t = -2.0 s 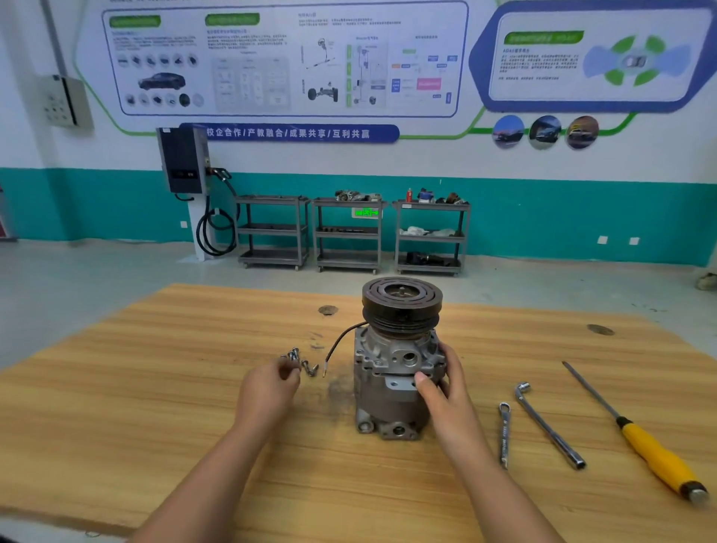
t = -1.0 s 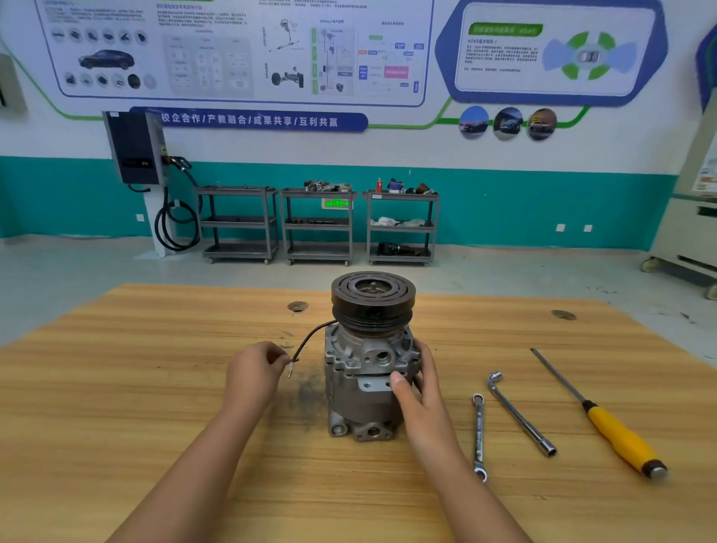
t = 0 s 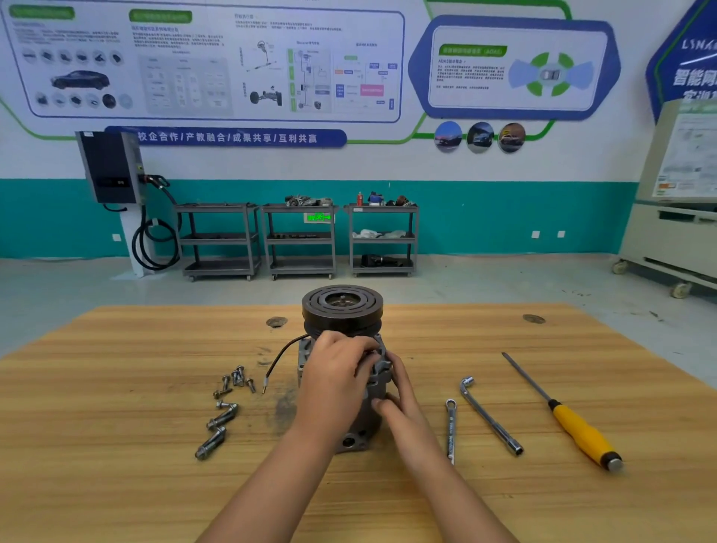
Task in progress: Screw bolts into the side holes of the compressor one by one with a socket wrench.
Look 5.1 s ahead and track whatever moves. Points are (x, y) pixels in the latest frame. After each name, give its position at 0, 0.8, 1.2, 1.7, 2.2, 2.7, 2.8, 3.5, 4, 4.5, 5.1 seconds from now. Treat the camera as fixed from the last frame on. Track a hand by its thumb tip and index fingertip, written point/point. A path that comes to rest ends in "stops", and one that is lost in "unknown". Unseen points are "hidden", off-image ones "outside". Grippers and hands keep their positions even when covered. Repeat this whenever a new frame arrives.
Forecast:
L-shaped chrome socket wrench: (490, 418) (490, 418) (490, 418) (488, 415) (435, 317) (389, 299) (384, 300) (378, 305) (374, 306) stops
left hand: (373, 362)/(373, 346) (376, 373)/(378, 354) (374, 373)/(378, 366) (350, 374)/(373, 349) (346, 381)/(303, 336) (349, 390)/(315, 345) stops
right hand: (373, 399)/(384, 346) (372, 403)/(384, 347) (366, 401)/(383, 344) (494, 415)/(496, 414) (423, 344)/(416, 334) (377, 321)/(372, 317) (375, 318)/(373, 316) (368, 319)/(375, 324) (373, 284)/(363, 279) (352, 291)/(358, 292) (356, 297)/(358, 290)

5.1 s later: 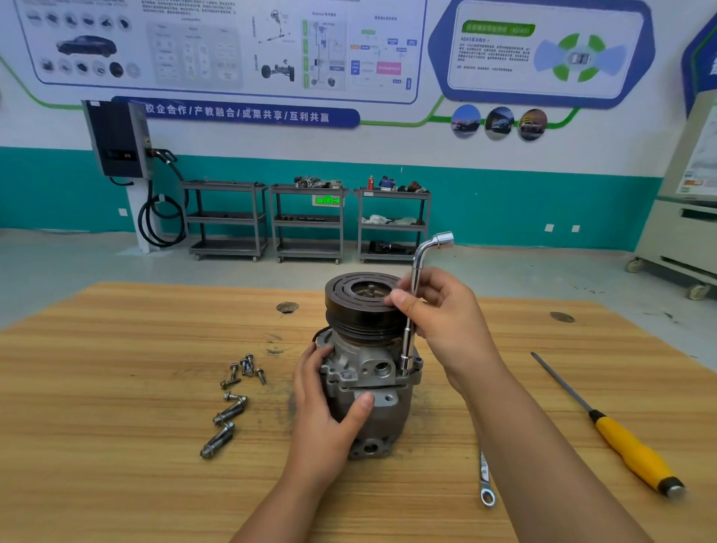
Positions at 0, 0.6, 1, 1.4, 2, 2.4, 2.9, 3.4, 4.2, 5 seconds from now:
right hand: (389, 288)/(393, 280) (400, 286)/(390, 278) (401, 287)/(408, 285) (400, 291)/(404, 288) (406, 287)/(409, 284) (404, 288)/(401, 290) (412, 285)/(395, 285) (408, 282)/(391, 288) (404, 282)/(412, 285) (398, 284)/(404, 286)

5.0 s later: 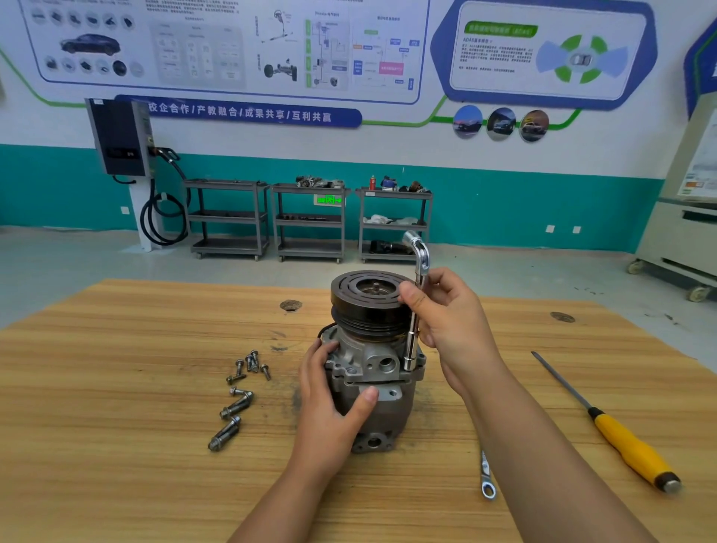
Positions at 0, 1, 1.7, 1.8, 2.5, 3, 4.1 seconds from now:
L-shaped chrome socket wrench: (417, 302) (415, 302) (416, 306) (418, 305) (421, 304) (416, 303) (413, 285)
left hand: (380, 389)/(343, 338) (381, 389)/(344, 338) (381, 391)/(343, 338) (381, 390)/(343, 338) (383, 390)/(345, 336) (393, 423)/(341, 338) (392, 388)/(347, 315)
right hand: (402, 282)/(408, 284) (407, 280)/(407, 279) (411, 280)/(405, 283) (400, 282)/(415, 284) (404, 290)/(416, 285) (409, 292)/(405, 285) (403, 233)/(390, 239)

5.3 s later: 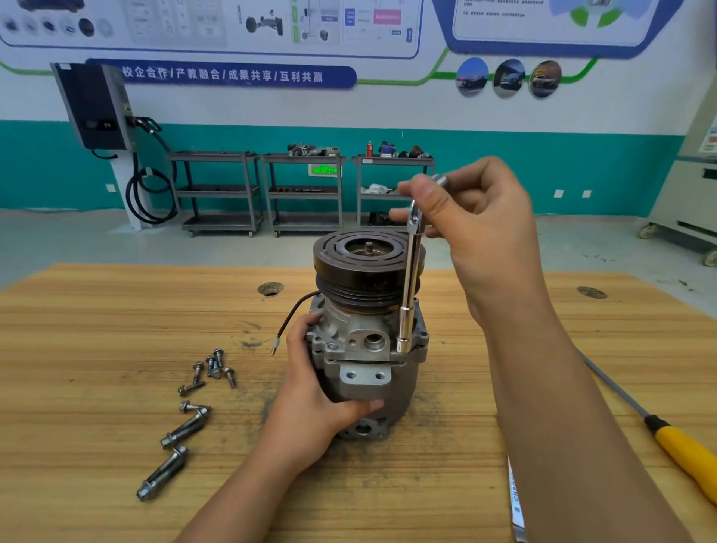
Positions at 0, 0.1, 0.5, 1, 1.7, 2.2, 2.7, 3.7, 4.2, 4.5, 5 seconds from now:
L-shaped chrome socket wrench: (411, 270) (413, 270) (414, 269) (418, 272) (411, 272) (409, 275) (412, 270) (426, 272) (418, 268) stops
right hand: (410, 173)/(439, 182) (413, 178)/(443, 176) (414, 199)/(418, 182) (414, 192)/(406, 189) (454, 166)/(378, 199) (432, 178)/(398, 214) (384, 165)/(392, 183) (410, 186)/(377, 187) (413, 177)/(403, 219) (422, 184)/(392, 193) (422, 197)/(392, 176)

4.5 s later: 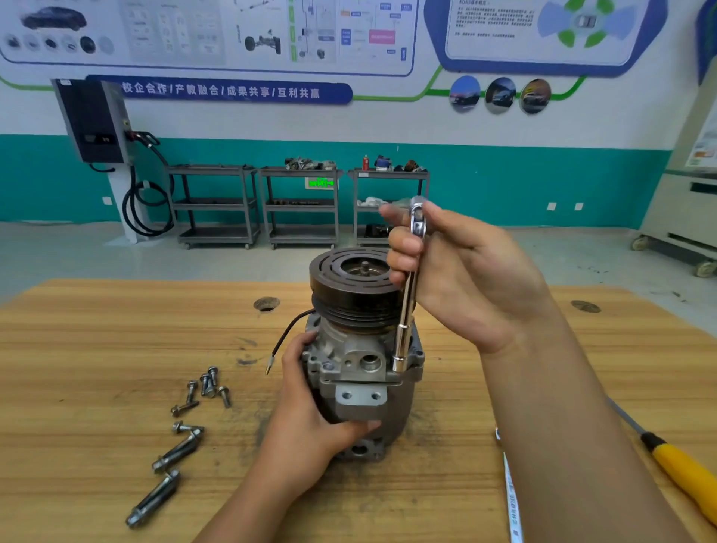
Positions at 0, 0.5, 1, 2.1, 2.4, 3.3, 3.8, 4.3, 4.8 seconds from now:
L-shaped chrome socket wrench: (410, 287) (412, 286) (405, 293) (478, 278) (479, 280) (472, 288) (463, 288) (467, 291) (443, 281)
short silver bolt: hidden hidden hidden hidden hidden hidden hidden (316, 353) (332, 355)
left hand: (385, 424)/(323, 330) (385, 426)/(322, 328) (385, 424)/(321, 326) (332, 412)/(314, 314) (217, 368)/(228, 363) (237, 399)/(237, 390) (283, 360)/(277, 347) (321, 360)/(341, 323) (332, 368)/(341, 337)
right hand: (415, 206)/(386, 215) (415, 219)/(387, 199) (387, 225)/(435, 211) (453, 166)/(447, 189) (455, 177)/(443, 198) (439, 187)/(431, 220) (428, 190)/(418, 218) (426, 189)/(416, 217) (423, 178)/(417, 211)

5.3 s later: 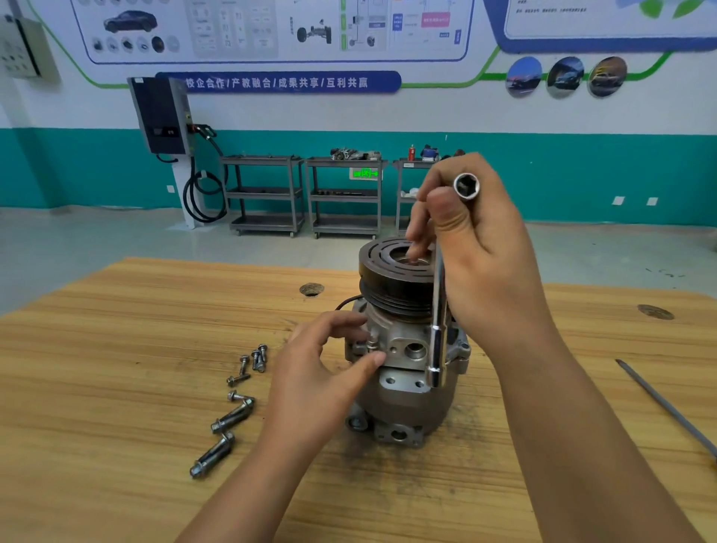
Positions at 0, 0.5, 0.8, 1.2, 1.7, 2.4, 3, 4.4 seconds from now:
L-shaped chrome socket wrench: (439, 286) (407, 283) (402, 268) (391, 265) (388, 267) (381, 269) stops
left hand: (386, 354)/(371, 319) (381, 350)/(371, 325) (382, 350)/(370, 323) (381, 348)/(369, 323) (381, 351)/(376, 325) (389, 348)/(374, 330) (364, 328)/(387, 333) (361, 324)/(377, 329)
right hand: (427, 177)/(417, 196) (414, 191)/(417, 206) (408, 205)/(403, 207) (385, 230)/(373, 202) (377, 232)/(364, 213) (374, 248)/(362, 239) (378, 246)/(361, 236) (363, 252)/(373, 245)

